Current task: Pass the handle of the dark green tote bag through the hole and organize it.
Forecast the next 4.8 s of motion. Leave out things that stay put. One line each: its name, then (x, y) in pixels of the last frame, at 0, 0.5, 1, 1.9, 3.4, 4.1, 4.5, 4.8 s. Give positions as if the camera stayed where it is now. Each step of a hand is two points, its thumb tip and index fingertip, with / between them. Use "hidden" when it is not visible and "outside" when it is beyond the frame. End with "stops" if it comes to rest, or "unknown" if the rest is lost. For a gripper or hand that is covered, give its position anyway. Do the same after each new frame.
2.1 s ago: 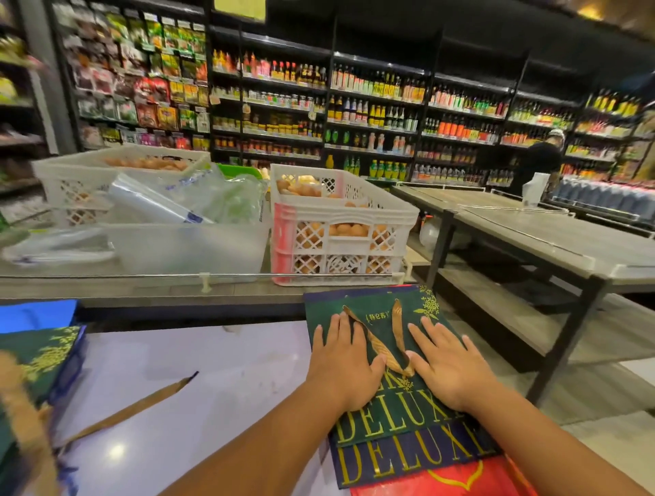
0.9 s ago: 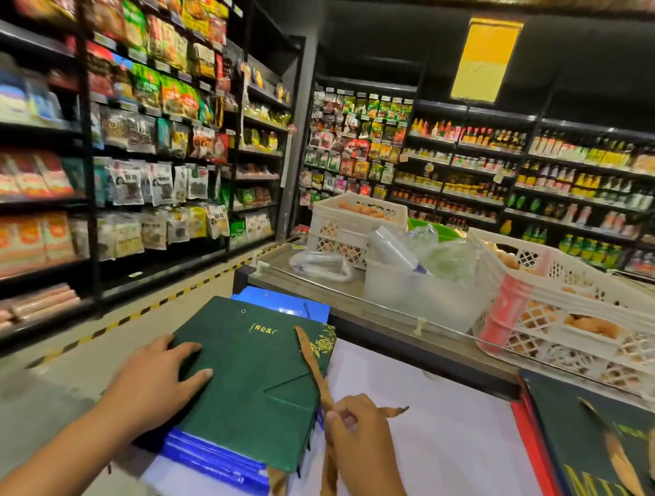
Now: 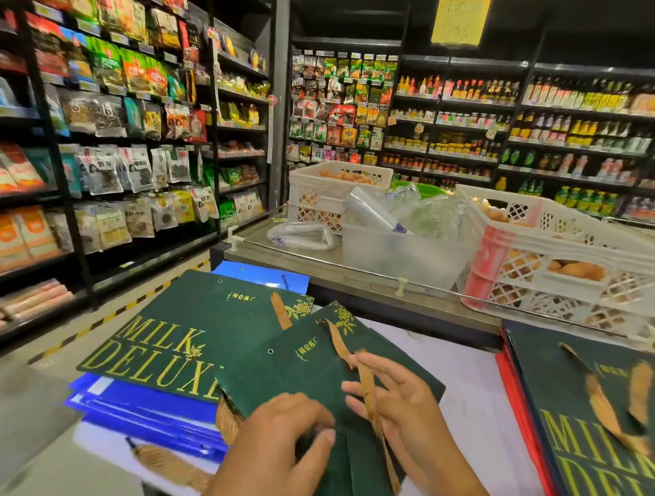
dark green paper tote bag with gold ribbon handles: (319, 389) (320, 393) (336, 414) (336, 412) (409, 452) (408, 449) (413, 454) (417, 457)
left hand: (334, 440)/(334, 423) (379, 424)/(363, 391) (306, 405)/(300, 404) (272, 341)/(272, 327) (331, 424)/(332, 429) (328, 435)/(344, 429) (352, 437)/(346, 430) (341, 446)/(346, 455)
right hand: (363, 407)/(352, 366) (361, 397)/(354, 373) (396, 380)/(390, 370) (354, 407)/(348, 411) (358, 422)/(353, 416) (349, 428)/(346, 431) (350, 434)/(348, 432) (358, 429)/(351, 427)

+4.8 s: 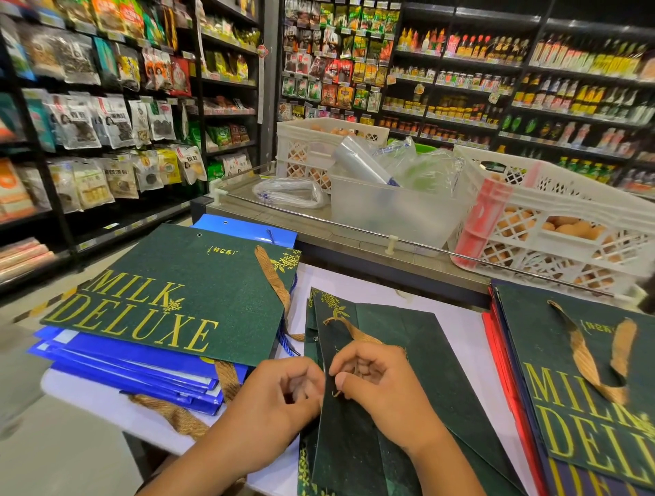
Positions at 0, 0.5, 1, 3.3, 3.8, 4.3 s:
dark green paper tote bag with gold ribbon handles: (397, 404) (395, 401) (402, 399) (360, 368) (385, 327) (497, 314)
left hand: (320, 393)/(325, 401) (322, 390)/(324, 402) (325, 397)/(334, 391) (283, 365)/(293, 319) (326, 385)/(321, 362) (318, 352)/(317, 376)
right hand: (338, 377)/(331, 375) (334, 392)/(332, 390) (339, 377)/(339, 378) unknown

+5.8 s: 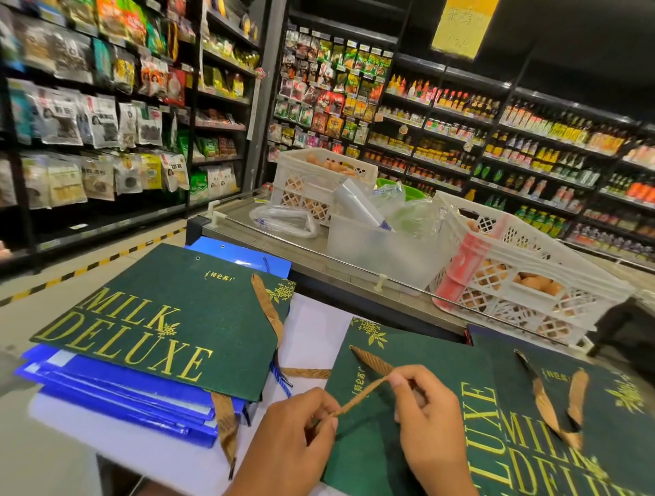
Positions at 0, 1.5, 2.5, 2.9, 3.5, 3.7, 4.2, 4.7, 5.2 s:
dark green paper tote bag with gold ribbon handles: (414, 414) (414, 411) (399, 411) stops
left hand: (336, 420)/(343, 417) (325, 422)/(333, 388) (335, 413)/(327, 404) (331, 420)/(328, 408) (316, 410)/(329, 406) (314, 416)/(341, 402) (324, 423)/(338, 429) (320, 425)/(337, 430) (326, 426)/(342, 419)
right hand: (394, 375)/(386, 386) (349, 398)/(351, 405) (334, 415)/(333, 411) (339, 420)/(341, 419) (341, 426)/(342, 423) (343, 421)/(345, 420) (342, 423)/(343, 422) (350, 419)/(347, 413) (346, 421)/(348, 419)

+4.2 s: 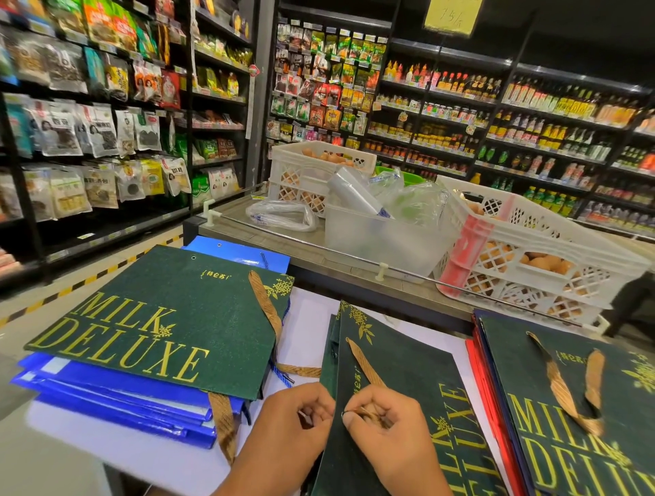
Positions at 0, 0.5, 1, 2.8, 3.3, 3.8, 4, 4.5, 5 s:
dark green paper tote bag with gold ribbon handles: (404, 409) (404, 405) (405, 406) (383, 416) (459, 415) (567, 413) (583, 416) (633, 433) (635, 442)
left hand: (325, 418)/(338, 424) (321, 420)/(337, 425) (327, 421)/(343, 413) (315, 404)/(328, 399) (284, 313)/(299, 288) (395, 352)/(403, 338) (428, 353)/(437, 359) (516, 376)/(505, 383) (532, 389)/(514, 398)

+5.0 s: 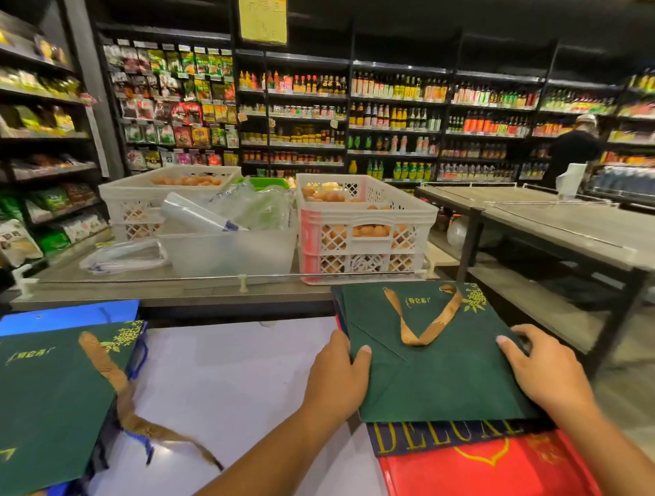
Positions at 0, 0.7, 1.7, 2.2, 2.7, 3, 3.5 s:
dark green paper tote bag with gold ribbon handles: (432, 353) (412, 343) stops
dark green paper tote bag with gold ribbon handles: (51, 399) (51, 399) (51, 399) (58, 412) (135, 411) (171, 415) (266, 420)
left hand: (363, 343)/(351, 356) (429, 358)/(409, 320) (271, 357)/(265, 320) (42, 437)/(20, 399) outside/(111, 454) (151, 488)/(160, 418) (160, 374)/(147, 337)
right hand: (497, 338)/(509, 335) (439, 360)/(435, 327) (367, 363)/(358, 320) (166, 430)/(159, 391) (172, 421)/(156, 410) (218, 420)/(207, 386) (300, 406)/(261, 383)

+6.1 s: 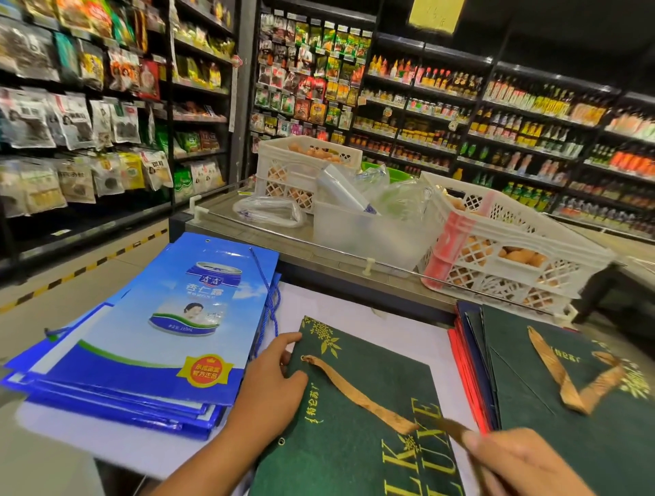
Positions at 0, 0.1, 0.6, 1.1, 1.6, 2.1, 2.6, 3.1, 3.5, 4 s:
dark green paper tote bag with gold ribbon handles: (358, 424) (357, 425) (354, 417) (357, 413) (363, 408) (366, 409) (371, 404) (380, 404) stops
left hand: (298, 372)/(308, 336) (298, 376)/(304, 333) (305, 377)/(312, 334) (306, 384)/(315, 364) (306, 374)/(308, 365) (308, 377)/(307, 356) (308, 401)/(305, 382) (307, 401)/(308, 377) (303, 401)/(305, 377) (291, 391)/(310, 375)
right hand: (417, 411)/(437, 470) (415, 440)/(448, 486) (360, 364)/(341, 386) (363, 338)/(359, 375) (348, 362)/(363, 388) (351, 372)/(347, 377) (348, 385)/(342, 381) (320, 406)/(316, 404) (318, 397)/(315, 399) (319, 393)/(319, 400)

